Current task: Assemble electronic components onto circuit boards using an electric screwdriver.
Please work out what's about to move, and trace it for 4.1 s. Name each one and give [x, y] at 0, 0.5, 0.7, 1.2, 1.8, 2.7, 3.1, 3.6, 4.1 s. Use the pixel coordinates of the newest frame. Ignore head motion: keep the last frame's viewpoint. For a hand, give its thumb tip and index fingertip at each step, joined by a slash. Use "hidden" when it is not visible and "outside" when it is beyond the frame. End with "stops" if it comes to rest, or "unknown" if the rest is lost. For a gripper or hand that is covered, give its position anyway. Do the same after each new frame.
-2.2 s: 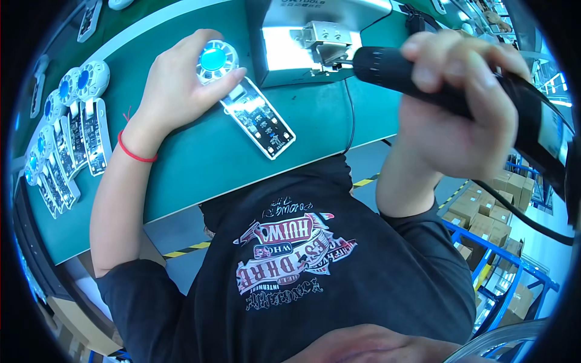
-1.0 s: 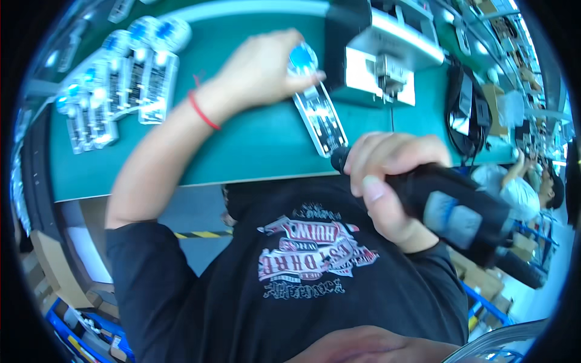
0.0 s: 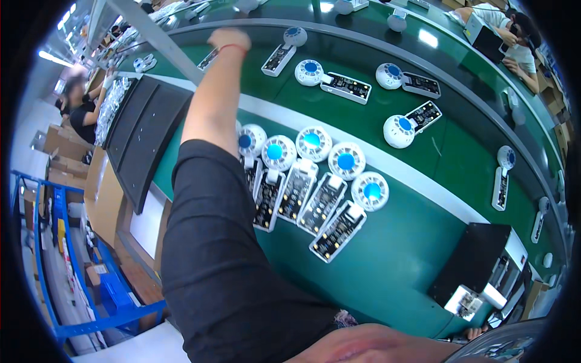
white handheld fan with exposed circuit board: [211, 57] [256, 44] [259, 40] [259, 37] [231, 30] [432, 254] [421, 245] [395, 252] [386, 237]
white handheld fan with exposed circuit board: [283, 51] [283, 51] [283, 51] [282, 45] [241, 34] [437, 269] [430, 268] [420, 292] [409, 293]
left hand: [236, 35]/[227, 36] [252, 49]/[240, 50] [261, 48]/[245, 47] [272, 54]/[256, 50] [236, 45]/[220, 51] [389, 235]/[371, 217] [375, 251]/[384, 228] [368, 244]/[400, 248] [384, 297]/[398, 273]

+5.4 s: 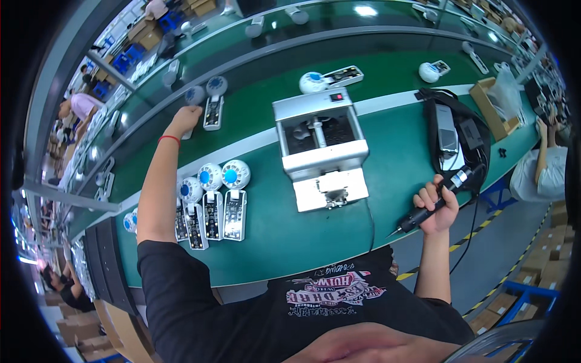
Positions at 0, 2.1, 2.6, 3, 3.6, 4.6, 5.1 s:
black electric screwdriver: [434, 201] [437, 196] [436, 198] [434, 197] [383, 207] [325, 220] [364, 222]
white handheld fan with exposed circuit board: [192, 107] [225, 187] [210, 195] stops
white handheld fan with exposed circuit board: [214, 102] [246, 190] [244, 196] [264, 206] [311, 207] [317, 216] [312, 219]
left hand: [201, 108]/[198, 110] [251, 205]/[234, 186] [254, 210]/[238, 214] [267, 189]/[255, 171] [295, 210]/[287, 181] [299, 212]/[296, 190] [298, 215]/[293, 194]
right hand: [445, 188]/[438, 177] [449, 177]/[443, 171] [448, 181]/[442, 175] [440, 179]/[434, 171] [387, 197]/[385, 172] [325, 210]/[308, 182] [381, 223]/[359, 208]

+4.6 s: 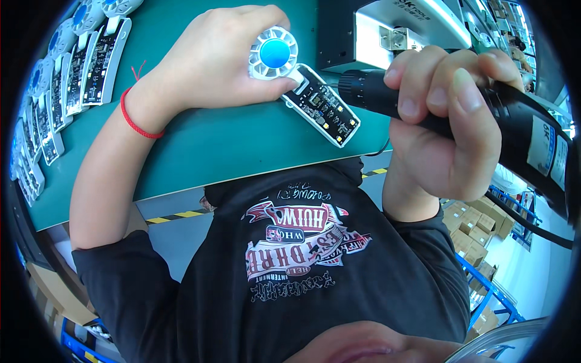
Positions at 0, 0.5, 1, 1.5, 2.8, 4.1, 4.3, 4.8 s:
black electric screwdriver: [458, 113] [523, 162] [501, 143] [444, 135] [452, 149] [520, 168] [538, 158] [506, 179]
left hand: [273, 74]/[287, 32] [274, 78]/[282, 36] [271, 75]/[271, 34] [294, 76]/[281, 36] [289, 71]/[275, 32] [280, 66]/[273, 27] [272, 70]/[268, 30] [263, 66]/[263, 23]
right hand: [463, 93]/[484, 23] [537, 175]/[564, 159] [521, 138]/[547, 89] [460, 147]/[485, 62] [490, 183]/[542, 132] unknown

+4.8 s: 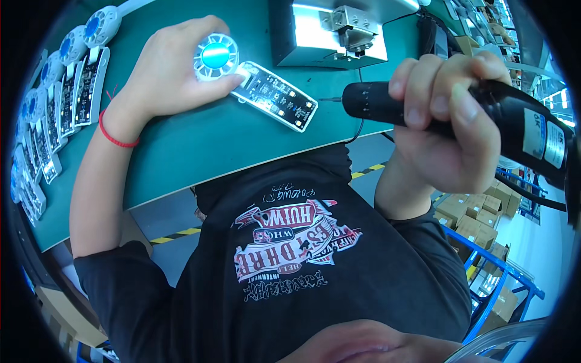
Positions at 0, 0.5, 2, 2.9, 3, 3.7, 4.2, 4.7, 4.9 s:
black electric screwdriver: [458, 113] [436, 102] [414, 129] [425, 122] [423, 118] [425, 114] [496, 96] [430, 85] [412, 78]
white handheld fan with exposed circuit board: hidden hidden hidden hidden hidden [194, 62] [239, 87] [263, 95] [262, 96]
right hand: [471, 113]/[484, 58] [426, 94]/[430, 40] [389, 124]/[405, 57] [443, 115]/[442, 97] [440, 112]/[438, 96] [439, 102]/[430, 83] [529, 101]/[542, 66] [443, 80]/outside [424, 72]/outside

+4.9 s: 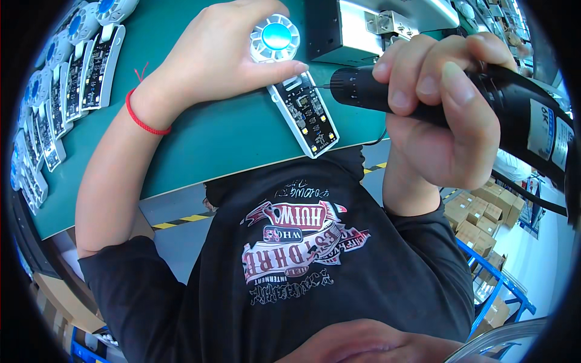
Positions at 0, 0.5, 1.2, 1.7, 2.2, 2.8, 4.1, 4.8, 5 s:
black electric screwdriver: [454, 100] [501, 127] [469, 127] [426, 127] [442, 116] [504, 121] [494, 139] [471, 150] [459, 138]
white handheld fan with exposed circuit board: [294, 88] [281, 95] [287, 88] [294, 90] [291, 86] [259, 74] stops
left hand: [293, 67]/[291, 17] [285, 70]/[275, 25] [285, 64]/[278, 20] [299, 65]/[282, 24] [285, 63]/[279, 20] [267, 45]/[251, 9] [258, 47]/[253, 7] [270, 47]/[263, 4] [265, 47]/[258, 6]
right hand: [462, 95]/[474, 13] [520, 129]/[547, 77] [476, 137]/[510, 68] [429, 155]/[453, 91] [417, 114]/[431, 44] [507, 134]/[529, 100] [506, 137]/[530, 96] [475, 146]/[499, 88] [462, 134]/[481, 73]

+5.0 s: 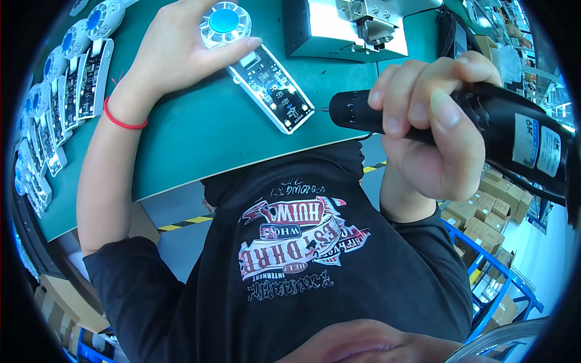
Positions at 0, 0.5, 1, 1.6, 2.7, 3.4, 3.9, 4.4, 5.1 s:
black electric screwdriver: [454, 123] [485, 118] [505, 119] [443, 174] [444, 115] [441, 109] [442, 121] [444, 117] [431, 99]
white handheld fan with exposed circuit board: [257, 71] [252, 73] [256, 69] [259, 67] [134, 28] hidden hidden hidden hidden
left hand: [249, 43]/[240, 4] [242, 46]/[233, 7] [246, 40]/[230, 4] [252, 36]/[233, 9] [149, 4]/outside unknown
right hand: [457, 119]/[471, 44] [481, 106]/[499, 68] [496, 117]/[529, 64] [413, 161]/[448, 107] [461, 102]/[458, 91] [458, 98]/[453, 87] [451, 118]/[448, 114] [465, 101]/[461, 94] [452, 88]/[447, 76]

